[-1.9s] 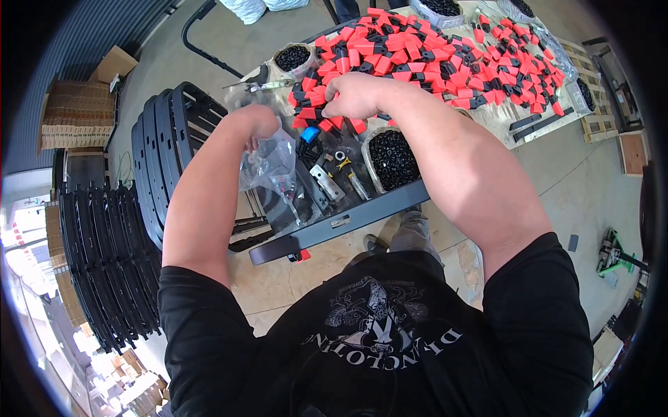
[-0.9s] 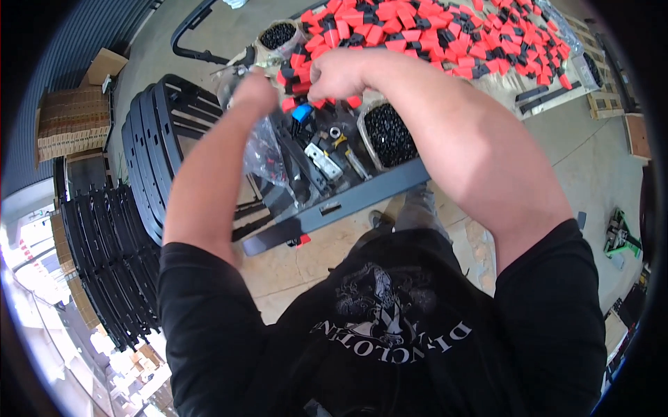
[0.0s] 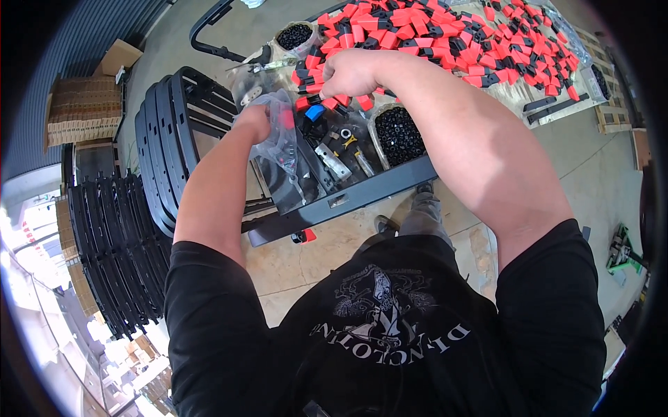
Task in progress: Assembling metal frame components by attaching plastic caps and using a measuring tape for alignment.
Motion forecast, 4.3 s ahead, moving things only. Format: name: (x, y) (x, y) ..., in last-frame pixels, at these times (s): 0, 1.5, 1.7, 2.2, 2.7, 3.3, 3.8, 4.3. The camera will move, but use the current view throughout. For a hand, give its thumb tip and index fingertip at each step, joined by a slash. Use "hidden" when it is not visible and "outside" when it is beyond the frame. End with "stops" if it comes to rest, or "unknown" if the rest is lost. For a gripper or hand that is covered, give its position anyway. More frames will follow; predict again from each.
small red and black latch: hidden hidden (258, 115) (319, 200) (329, 191) (335, 196) stops
left hand: (264, 124)/(267, 118) (263, 140)/(257, 134) (269, 125)/(257, 120) (321, 212)/(314, 194) (336, 214)/(327, 188) (332, 212)/(328, 195) (331, 210)/(333, 190) (328, 210)/(327, 177)

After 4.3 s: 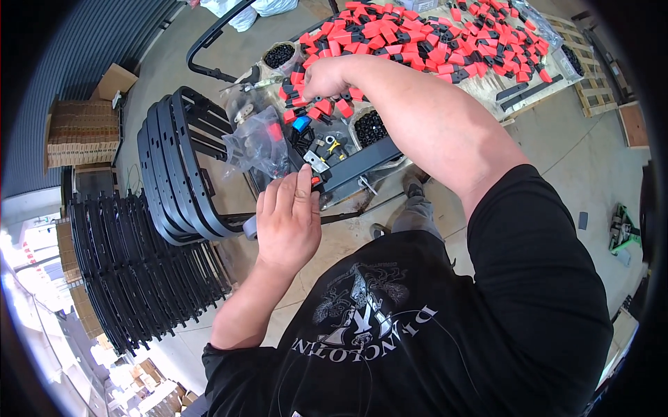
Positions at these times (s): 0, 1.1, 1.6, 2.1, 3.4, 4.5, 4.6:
black metal frame: (350, 169) (376, 158) (345, 169) (344, 168) (467, 183) (573, 60) (570, 58)
small red and black latch: (316, 181) hidden (319, 181) (322, 178) (448, 194) hidden hidden
left hand: (311, 196)/(306, 164) (396, 174)/(360, 157) (304, 160)/(306, 158) (315, 181)/(314, 172) (370, 235)/(362, 239) (563, 85)/(554, 77) (561, 78)/(550, 68)
right hand: (307, 101)/(316, 96) (303, 102)/(311, 94) (311, 96)/(318, 93) (312, 94)/(320, 92) (586, 127)/(581, 113) (536, 280)/(535, 280) (529, 292)/(528, 289)

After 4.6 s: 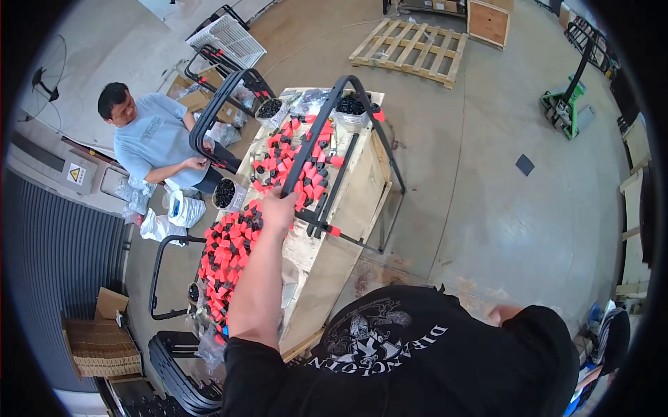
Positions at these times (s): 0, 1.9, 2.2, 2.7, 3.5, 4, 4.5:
black metal frame: (310, 144) (294, 158) stops
black metal frame: hidden (182, 414) outside outside outside (262, 384) (260, 352)
left hand: (299, 193)/(293, 191) outside outside outside (267, 406)/(271, 398) (222, 414)/(215, 412) (223, 396)/(232, 397)
right hand: (493, 310)/(492, 307) (373, 317)/(380, 311) (363, 322)/(369, 314) (332, 304)/(336, 297) (281, 395)/(262, 394) (305, 344)/(290, 339) (286, 313)/(276, 304)

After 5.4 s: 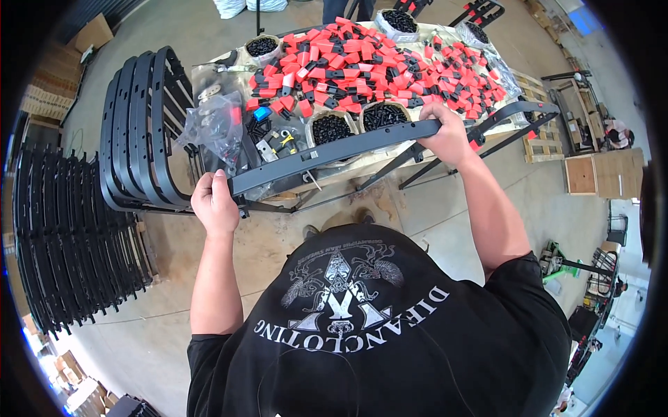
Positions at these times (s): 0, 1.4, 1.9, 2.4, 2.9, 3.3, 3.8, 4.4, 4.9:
black metal frame: (334, 151) (362, 134) (359, 134) (357, 133) (368, 130) (346, 136) stops
handful of black bolts: hidden hidden hidden (401, 121) (430, 134) (439, 203) (437, 247) (407, 192) (413, 198)
left hand: (218, 171)/(223, 190) (271, 143)/(265, 151) (268, 144)/(262, 153) (268, 143)/(262, 152) (284, 165)/(282, 160) (341, 163)/(335, 154) (349, 147)/(342, 136) (376, 163)/(369, 145) (293, 135)/(283, 134)
right hand: (419, 135)/(423, 119) (397, 131)/(395, 127) (396, 135)/(392, 133) (400, 115)/(395, 117) (432, 120)/(434, 128) (438, 193)/(436, 196) (438, 237)/(437, 240) (406, 174)/(402, 184) (410, 184)/(407, 190)

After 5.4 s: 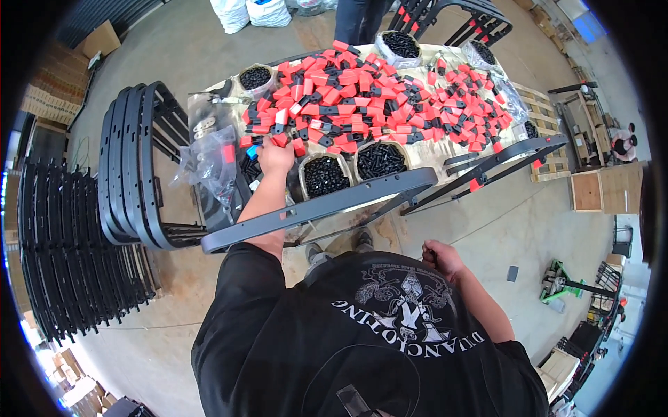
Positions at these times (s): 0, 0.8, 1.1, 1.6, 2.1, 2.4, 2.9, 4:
black metal frame: (322, 206) (322, 206) (322, 206) (322, 206) (322, 206) (343, 188) (338, 181) (329, 183)
handful of black bolts: (431, 256) (415, 247) (407, 243) (385, 259) (393, 258) (419, 242) (423, 229) hidden
red and black plastic cap: (279, 140) (302, 190) (320, 216) (370, 247) (359, 232) (370, 222) (397, 224) (407, 215)
red and black plastic cap: hidden (318, 182) (320, 187) (325, 195) stops
left hand: (288, 144)/(267, 138) (313, 198)/(312, 192) (330, 224)/(327, 207) (376, 256)/(377, 240) (377, 241)/(370, 237) (383, 216)/(378, 217) (397, 232)/(396, 226) (405, 216)/(407, 207)
right hand: (427, 242)/(428, 252) (412, 238)/(416, 243) (405, 224)/(401, 233) (389, 216)/(365, 240) (389, 241)/(384, 243) (414, 225)/(415, 233) (417, 215)/(419, 222) (413, 196)/(409, 199)

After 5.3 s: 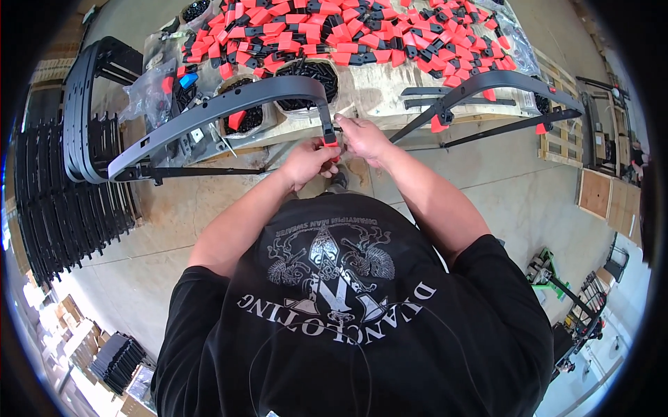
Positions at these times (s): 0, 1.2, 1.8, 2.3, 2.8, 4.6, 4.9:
left hand: (338, 148)/(339, 149) (337, 169)/(338, 149) (308, 130)/(315, 135) (310, 130)/(314, 136) (313, 131)/(317, 132) (313, 122)/(318, 126) (314, 120)/(321, 128)
right hand: (336, 118)/(336, 134) (358, 113)/(317, 137) (339, 132)/(339, 134) stops

